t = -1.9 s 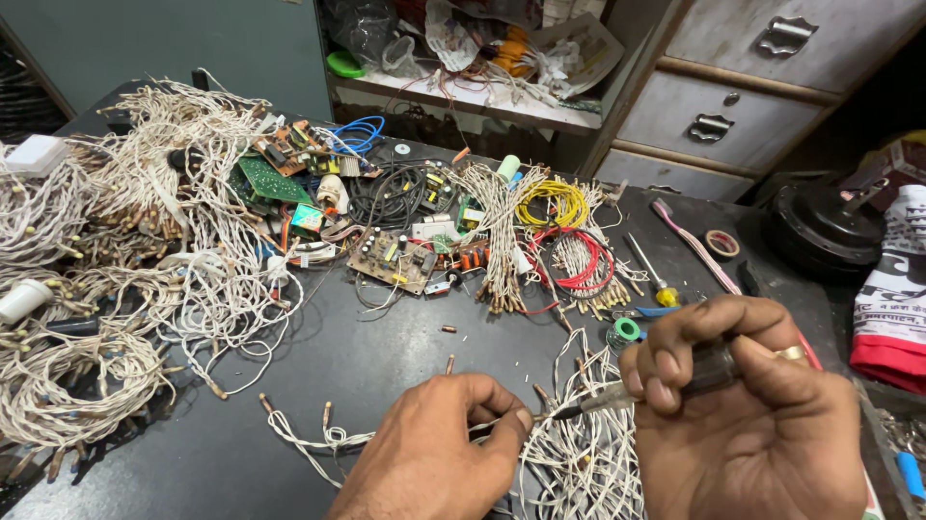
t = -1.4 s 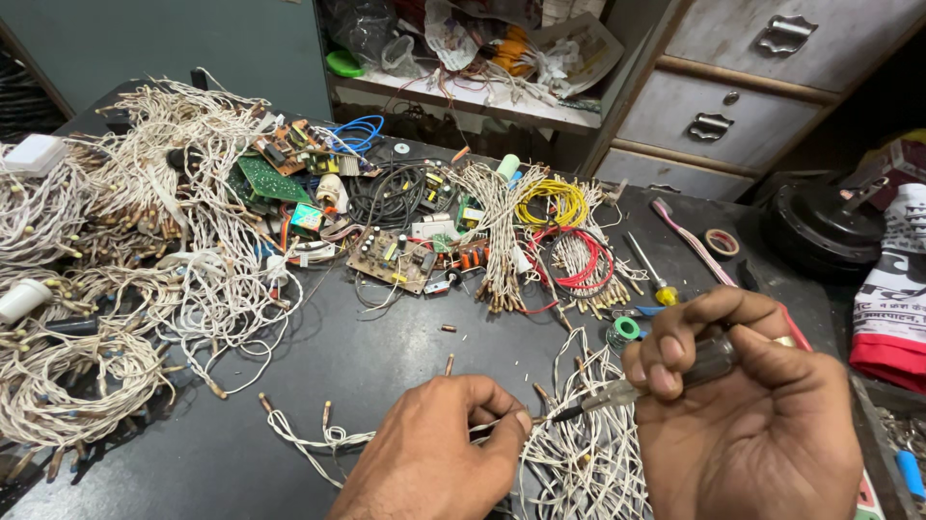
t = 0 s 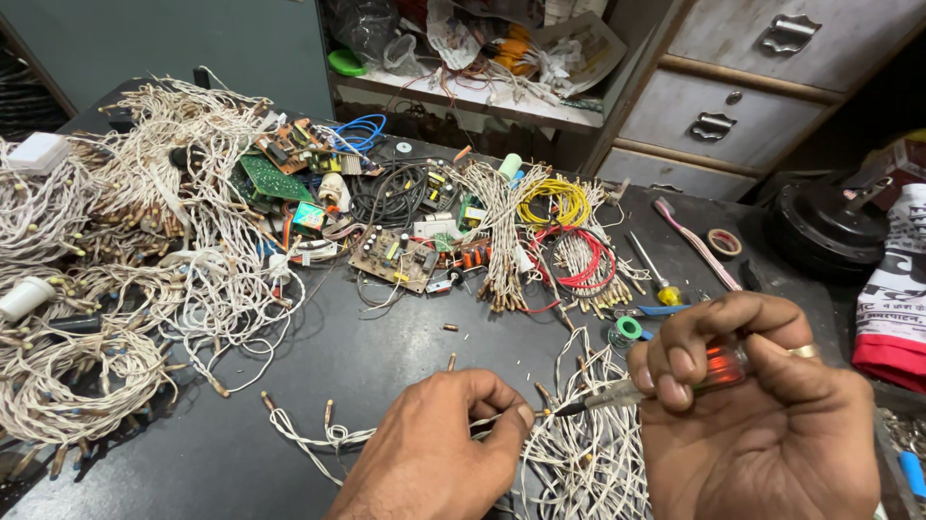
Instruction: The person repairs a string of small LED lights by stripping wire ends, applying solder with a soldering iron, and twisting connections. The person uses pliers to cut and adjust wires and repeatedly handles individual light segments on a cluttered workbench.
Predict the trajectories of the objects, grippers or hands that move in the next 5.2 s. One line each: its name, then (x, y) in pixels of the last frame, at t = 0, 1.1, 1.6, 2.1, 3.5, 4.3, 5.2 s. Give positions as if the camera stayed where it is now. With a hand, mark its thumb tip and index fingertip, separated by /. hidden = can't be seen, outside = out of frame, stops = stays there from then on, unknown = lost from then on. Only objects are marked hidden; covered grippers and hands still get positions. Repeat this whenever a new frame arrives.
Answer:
clear-handled voltage tester screwdriver: (668, 378) (671, 378) (658, 382) hidden (516, 321) stops
white LED light string: (573, 439) (575, 439) (573, 408) (587, 392) (545, 502) (550, 509) (566, 506)
left hand: (519, 417)/(507, 419) (521, 420)/(509, 421) (527, 414)/(526, 411) (556, 426)/(542, 414) (520, 447)/(516, 431) (512, 439)/(505, 427) (541, 443)/(527, 434)
right hand: (789, 355)/(733, 323) (792, 359)/(736, 325) (753, 345)/(727, 347) (757, 346)/(746, 337) (596, 458)/(589, 428) (563, 447)/(550, 417) (586, 439)/(573, 426)

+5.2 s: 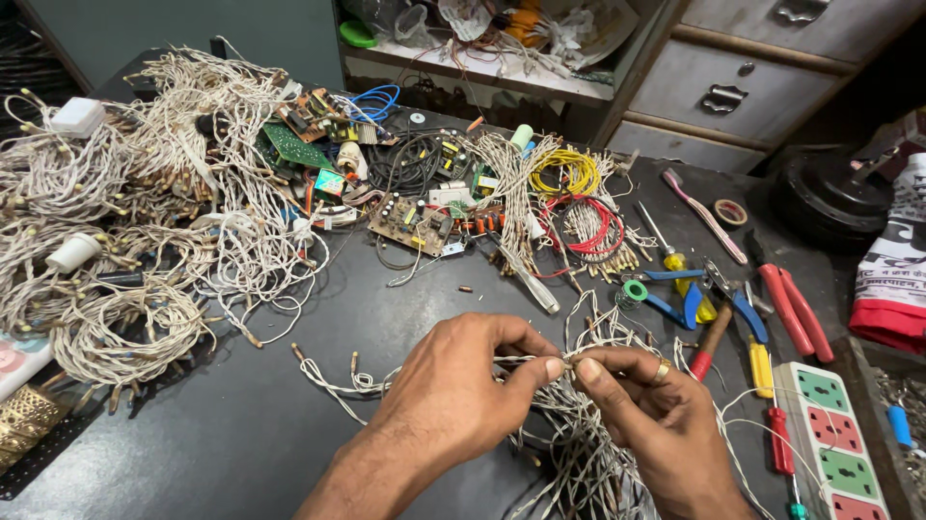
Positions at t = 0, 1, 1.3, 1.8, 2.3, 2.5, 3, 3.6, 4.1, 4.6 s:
left hand: (554, 366)/(541, 364) (554, 369)/(548, 351) (560, 370)/(552, 353) (560, 368)/(556, 354) (555, 358)/(553, 344) (554, 364)/(548, 352) (561, 364)/(556, 357) (551, 356)/(549, 344) (552, 356)/(549, 347) (552, 360)/(546, 326)
right hand: (592, 375)/(580, 367) (588, 381)/(586, 365) (594, 376)/(586, 366) (597, 369)/(579, 373) (606, 367)/(587, 366) (587, 375)/(577, 368) (599, 363)/(581, 390) (591, 368)/(577, 361) (603, 364)/(590, 373) (611, 360)/(594, 371)

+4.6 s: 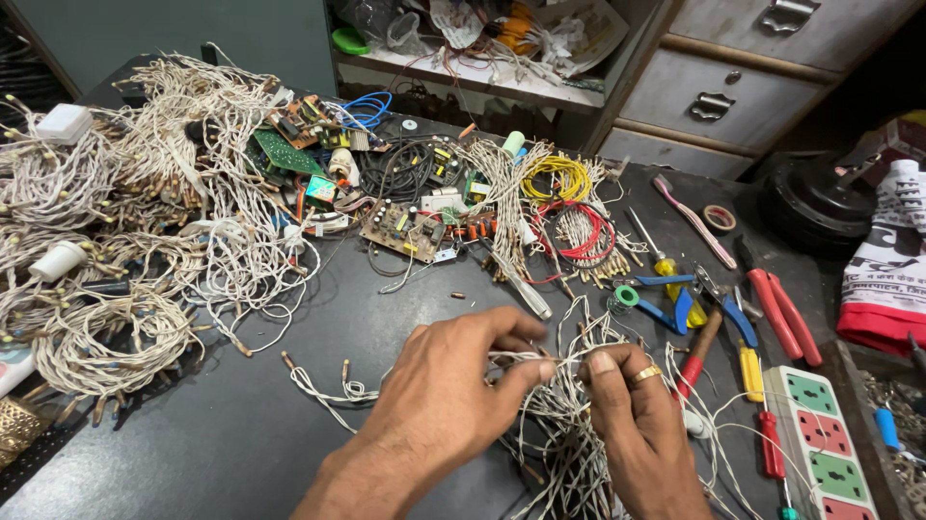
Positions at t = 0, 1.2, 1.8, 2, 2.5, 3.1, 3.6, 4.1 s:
white LED light string: (564, 426) (570, 426) (569, 426) (569, 424) (571, 421) (561, 408) (579, 405) (576, 403)
left hand: (541, 367)/(535, 333) (540, 374)/(536, 359) (532, 356)/(524, 353) (533, 345)/(525, 343) (537, 336)/(522, 326) (555, 337)/(544, 332) (568, 363)/(549, 357) (560, 367)/(542, 360)
right hand: (601, 367)/(584, 377) (609, 360)/(592, 375) (613, 358)/(595, 376) (612, 358)/(596, 373) (618, 359)/(603, 374) (579, 365)/(557, 352) (590, 366)/(571, 364) (588, 368)/(567, 366)

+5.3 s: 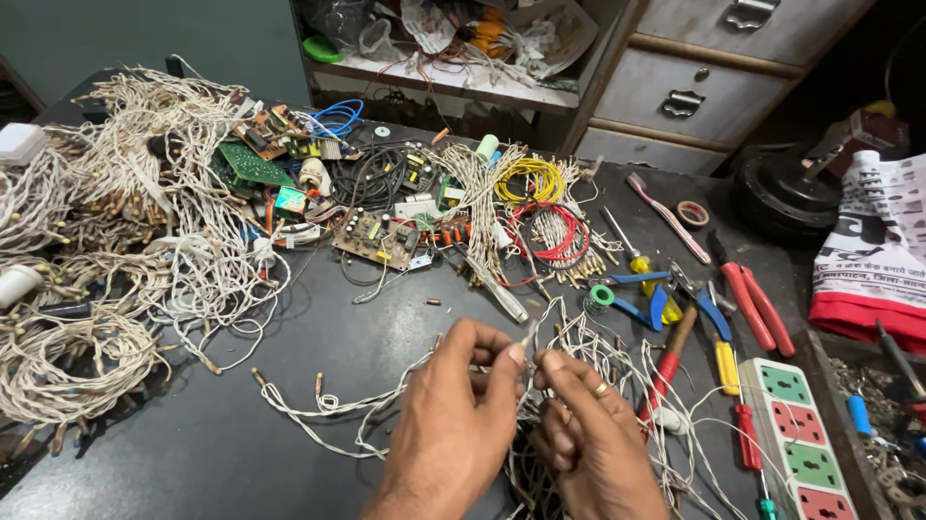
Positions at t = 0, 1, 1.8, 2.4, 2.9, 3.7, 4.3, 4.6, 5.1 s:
white LED light string: (532, 419) (537, 416) (551, 427) (551, 428) (552, 430) (552, 430) (551, 432) stops
left hand: (515, 353)/(501, 349) (527, 362)/(514, 360) (516, 355)/(506, 351) (518, 369)/(508, 355) (516, 367)/(507, 361) (522, 357)/(500, 363) (524, 382)/(511, 373) (517, 383)/(510, 367) (510, 385)/(503, 370)
right hand: (555, 361)/(539, 365) (557, 366)/(540, 374) (582, 351)/(570, 330) (569, 369)/(557, 353) (569, 369)/(553, 355) (560, 371)/(547, 365) (563, 369)/(553, 362) (557, 375)/(550, 370) (550, 380)/(545, 373)

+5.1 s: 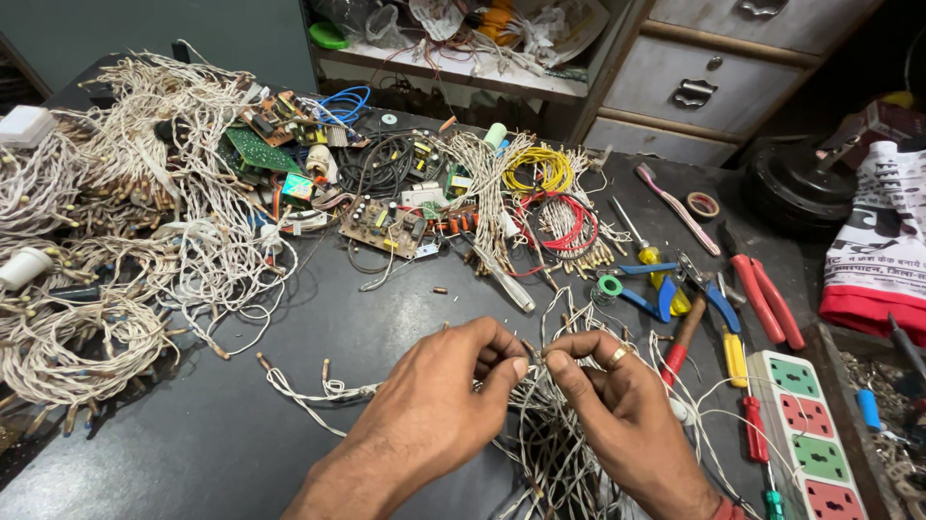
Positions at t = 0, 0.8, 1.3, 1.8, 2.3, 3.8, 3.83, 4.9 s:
white LED light string: (551, 419) (546, 431) (533, 419) (515, 391) (521, 406) (521, 424) (521, 424) (522, 436)
left hand: (516, 369)/(509, 354) (508, 369)/(505, 356) (472, 327)/(471, 316) (459, 321)/(459, 315) (466, 347)/(463, 338) (476, 381)/(472, 369) (476, 382)/(473, 369) (476, 404)/(486, 387)
right hand: (555, 365)/(550, 359) (551, 370)/(543, 361) (577, 338)/(564, 333) (549, 362)/(550, 346) (547, 363)/(542, 335) (517, 392)/(514, 377) (516, 392)/(514, 377) (513, 409)/(507, 396)

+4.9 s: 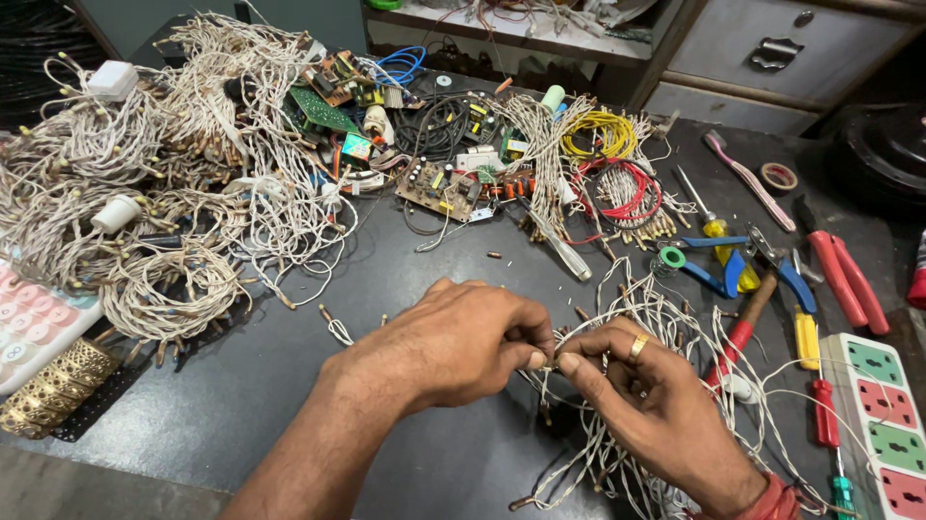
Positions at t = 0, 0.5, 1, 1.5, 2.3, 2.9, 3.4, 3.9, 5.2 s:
white LED light string: (579, 397) (585, 388) (584, 391) (583, 392) (583, 392) (582, 392) (582, 390) (584, 393) (611, 327)
left hand: (536, 362)/(544, 347) (542, 347)/(536, 336) stops
right hand: (570, 372)/(563, 359) (595, 352)/(587, 344) (577, 367)/(571, 352) (577, 364)/(565, 349) (578, 362)/(566, 347) (577, 367)/(565, 344) (577, 357)/(569, 354) (582, 360)/(569, 352) (612, 378)/(612, 371)

